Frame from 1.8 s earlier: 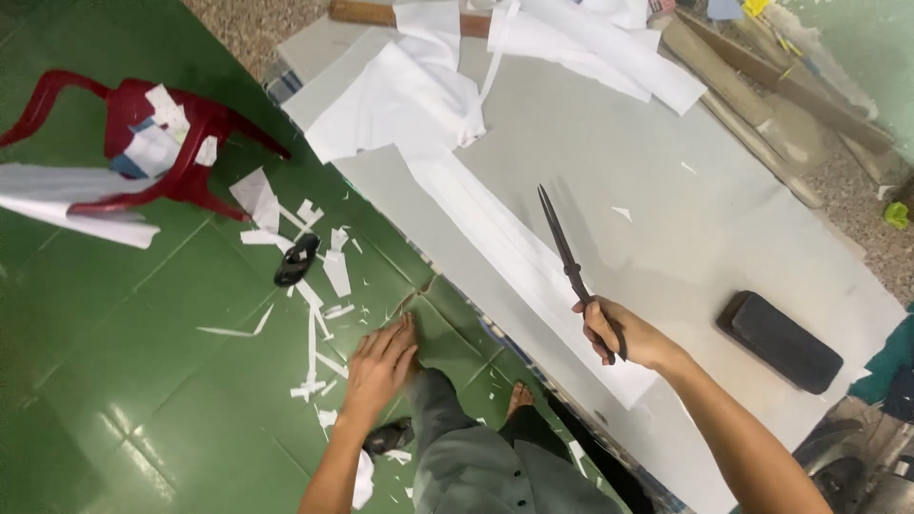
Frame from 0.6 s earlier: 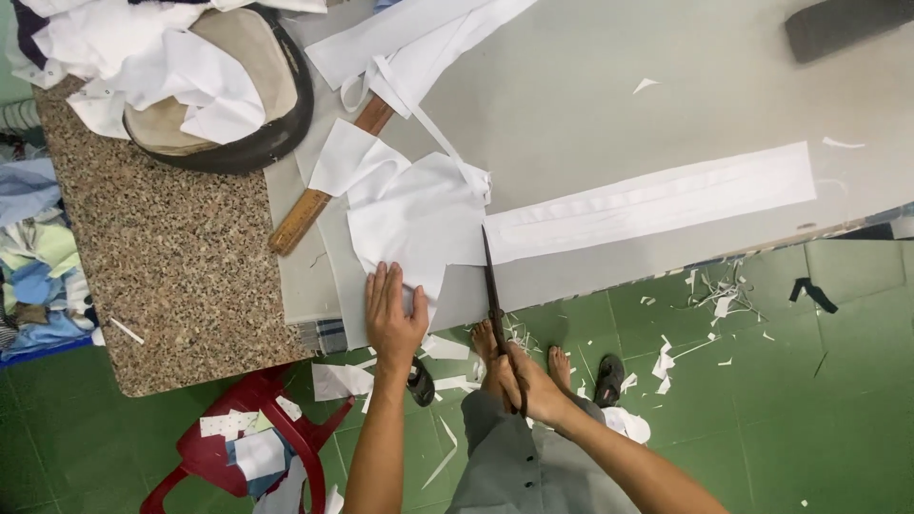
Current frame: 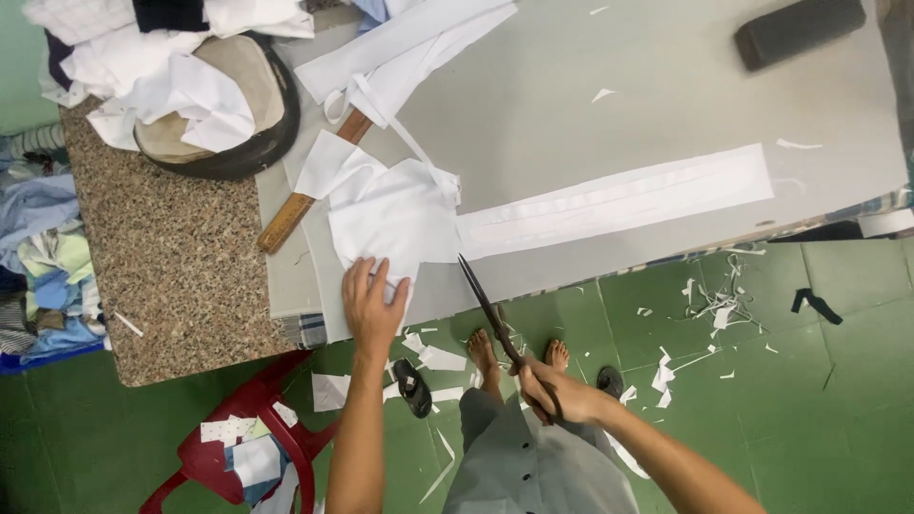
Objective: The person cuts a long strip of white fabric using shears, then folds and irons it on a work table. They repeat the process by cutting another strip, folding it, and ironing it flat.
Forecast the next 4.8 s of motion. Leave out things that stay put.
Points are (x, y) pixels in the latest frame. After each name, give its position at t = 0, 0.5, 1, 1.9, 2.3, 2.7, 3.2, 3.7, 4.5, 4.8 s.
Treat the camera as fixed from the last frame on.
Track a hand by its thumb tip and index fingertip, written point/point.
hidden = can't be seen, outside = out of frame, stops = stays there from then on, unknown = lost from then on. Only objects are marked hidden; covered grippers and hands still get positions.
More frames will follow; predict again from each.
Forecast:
large black shears: (501, 331) (804, 301) (812, 236) (716, 240) (720, 230) (769, 159) (823, 113) (841, 114) (588, 221) (632, 164)
rectangular white fabric strip: (614, 207) (614, 207) (614, 207) (614, 207) (614, 207) (614, 207) (615, 204) (599, 209) (525, 223) (558, 224)
white collar strip with curved end: (614, 193) (614, 193) (614, 193) (614, 193) (614, 193) (614, 193) (611, 173) (499, 139) stops
crumpled white fabric remnant: (393, 221) (393, 221) (393, 221) (390, 226) (377, 233) (451, 444) hidden hidden hidden hidden
left hand: (408, 279)/(387, 260) (552, 272)/(521, 237) (575, 251)/(542, 218) (436, 230)/(408, 215) (403, 261)/(396, 252) (485, 414)/(469, 418) (641, 201)/(610, 175) (740, 219)/(721, 198) (490, 297)/(471, 292) (586, 240)/(557, 197)
right hand: (515, 368)/(520, 390) (804, 340)/(771, 358) (805, 284)/(778, 299) (732, 289)/(741, 291) (741, 275)/(750, 280) (775, 209)/(769, 210) (823, 169)/(819, 165) (817, 180)/(819, 173) (613, 207)/(600, 205) (641, 220)/(642, 182)

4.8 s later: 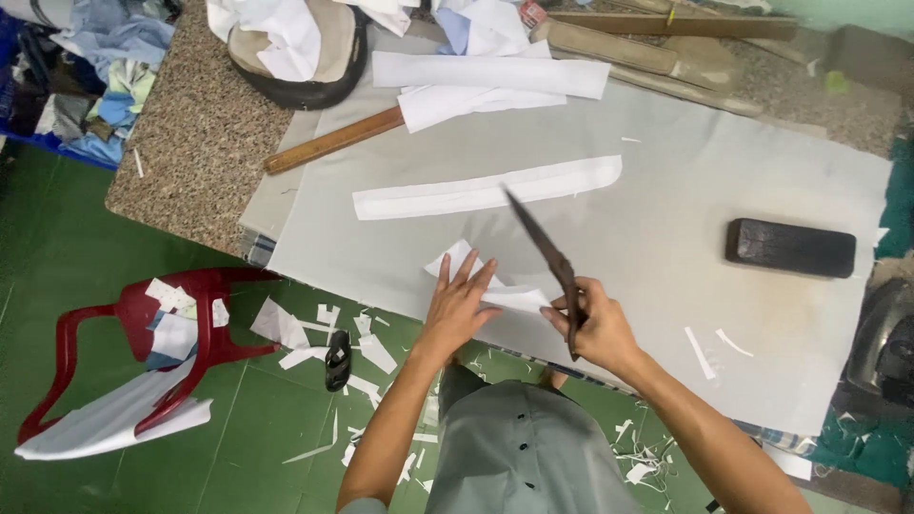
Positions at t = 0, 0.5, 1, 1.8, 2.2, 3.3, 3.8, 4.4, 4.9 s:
large black shears: (558, 266) (665, 282) (650, 286) (630, 378) (616, 363) (680, 209) (673, 201) stops
rectangular white fabric strip: (488, 281) (527, 298) (512, 283) (512, 278) (508, 278) (505, 164) (491, 107) stops
left hand: (502, 308)/(497, 258) (482, 278)/(489, 252) (540, 326)/(520, 316) (584, 322)/(572, 287) (584, 322)/(575, 288) (477, 161)/(485, 155) (314, 130)/(301, 110) (292, 154)/(268, 138) (323, 44)/(294, 8)
right hand: (548, 317)/(569, 288) (622, 316)/(650, 317) (621, 322)/(654, 322) (646, 424)/(653, 439) (628, 400)/(633, 415) (663, 254)/(675, 226) (570, 195)/(611, 169) outside outside

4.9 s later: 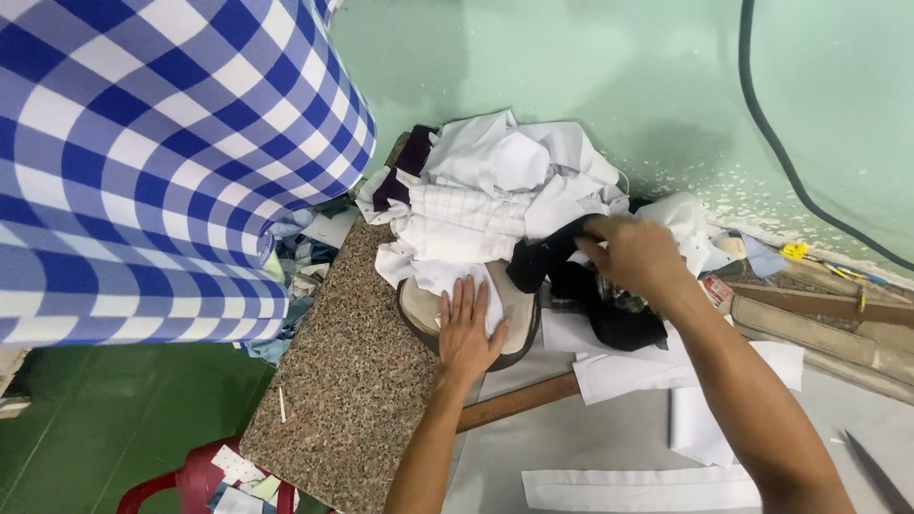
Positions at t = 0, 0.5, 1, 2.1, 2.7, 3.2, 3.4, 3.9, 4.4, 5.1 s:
plaid and black cloth bundle: (600, 281) (609, 300) stops
long irregular white fabric scrap: hidden (592, 170) (641, 282) hidden outside outside outside outside outside (648, 193)
large white fabric piece: (493, 154) (493, 154) (493, 154) (690, 358) (719, 436) (719, 436) (719, 436) (719, 436) (719, 436) (696, 428)
left hand: (510, 318)/(486, 283) (508, 320)/(475, 283) (506, 322)/(471, 285) (511, 329)/(457, 287) (627, 450)/(601, 418) outside outside outside/(610, 506) outside (664, 500)/(682, 442)
right hand: (582, 242)/(587, 230) (632, 121)/(627, 119) (745, 255)/(730, 249) (911, 358)/outside outside outside outside outside outside outside

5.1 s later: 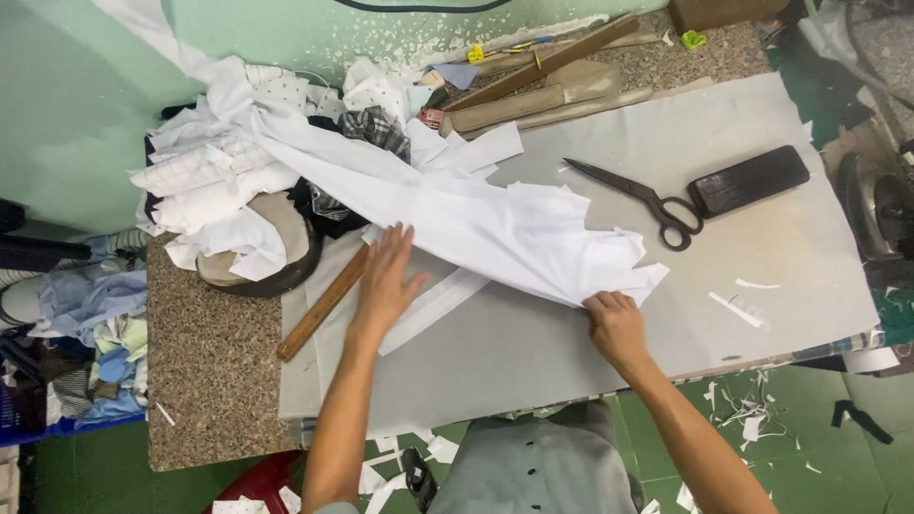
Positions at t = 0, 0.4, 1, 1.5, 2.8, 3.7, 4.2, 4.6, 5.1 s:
large white fabric piece: (471, 221) (626, 292) (592, 240) (565, 322) (513, 97) (536, 279) (535, 298) (546, 327) (530, 351)
left hand: (426, 273)/(406, 225) (527, 276)/(525, 250) (395, 307)/(400, 298) (458, 366)/(450, 353) (260, 214)/(249, 190) (401, 391)/(396, 375) (486, 419)/(459, 393) (467, 355)/(446, 333) (449, 393)/(426, 377)
right hand: (592, 309)/(589, 308) (866, 337)/(866, 327) (827, 295)/(820, 288) (667, 312)/(662, 301) unknown

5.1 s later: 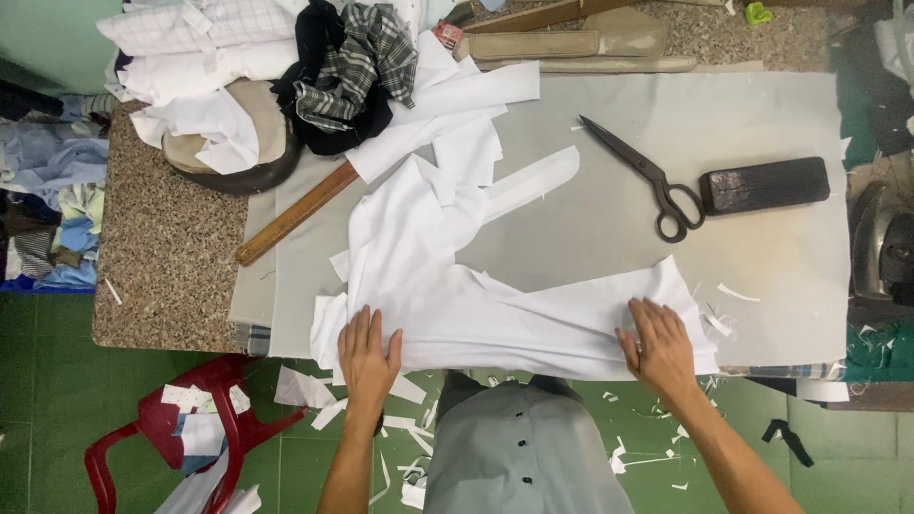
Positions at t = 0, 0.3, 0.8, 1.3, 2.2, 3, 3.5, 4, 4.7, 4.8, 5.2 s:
black rectangular weight block: (764, 184) (764, 184) (764, 184) (764, 184) (764, 184) (764, 184) (764, 184) (764, 184) (785, 269) (726, 292) (430, 306)
steam iron: (883, 246) (883, 246) (883, 246) (883, 246) (883, 246) (883, 246) (883, 246) (883, 246) (900, 243) (910, 242) (750, 291)
large white fabric piece: (493, 307) (503, 305) (502, 317) (441, 357) (519, 332) (502, 308) (489, 310) stops
left hand: (402, 331)/(381, 310) (429, 316)/(408, 286) (517, 315)/(512, 271) (330, 443)/(325, 426) (329, 253)/(324, 255) (391, 359)/(366, 333) (455, 330)/(440, 297) (707, 243)/(685, 205) (797, 298)/(810, 253) (738, 317)/(746, 277) (455, 313)/(431, 289)
right hand: (620, 333)/(632, 302) (671, 309)/(706, 283) (541, 289)/(544, 289) (433, 376)/(428, 373) (699, 295)/(703, 292) (614, 381)/(635, 346) (709, 334)/(727, 314) outside outside outside (755, 291)/(782, 268)

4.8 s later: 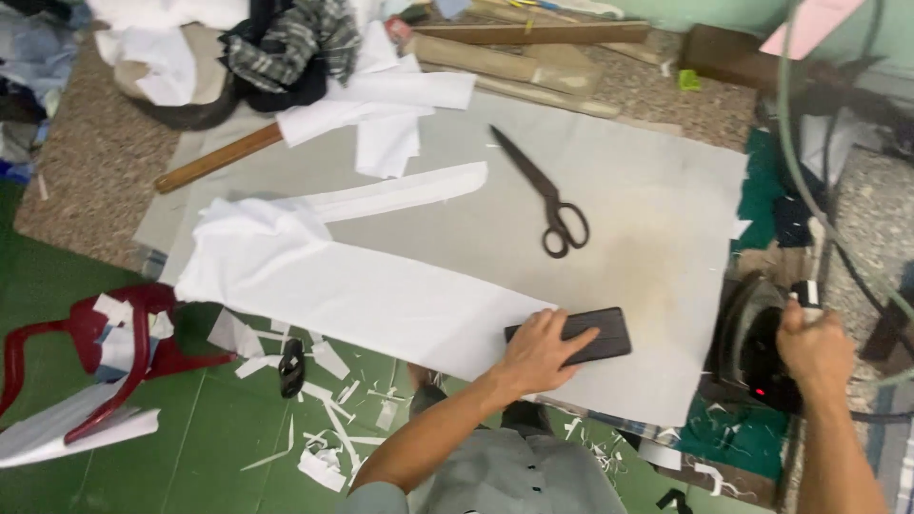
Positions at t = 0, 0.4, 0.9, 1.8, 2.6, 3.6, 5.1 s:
black rectangular weight block: (574, 337) (306, 277) (263, 259) (305, 152) (309, 123) stops
steam iron: (771, 340) (592, 342) (347, 293) (543, 346) (432, 303) (428, 299) (263, 233)
white collar strip with curved end: (393, 196) (393, 196) (393, 196) (393, 196) (407, 196) (407, 88) (407, 88)
large white fabric piece: (364, 293) (364, 293) (364, 293) (364, 293) (364, 293) (348, 290) (297, 263)
left hand: (577, 363)/(592, 328) (325, 289)/(308, 261) (260, 265)/(261, 247) (314, 174)/(311, 140) (339, 219)/(329, 190) (273, 198)/(273, 196) (157, 237)/(151, 206)
right hand: (792, 304)/(815, 328) (587, 341)/(621, 327) (300, 287)/(332, 282) (519, 330)/(555, 336) (393, 304)/(417, 291) (387, 298)/(409, 289) (213, 230)/(243, 220)

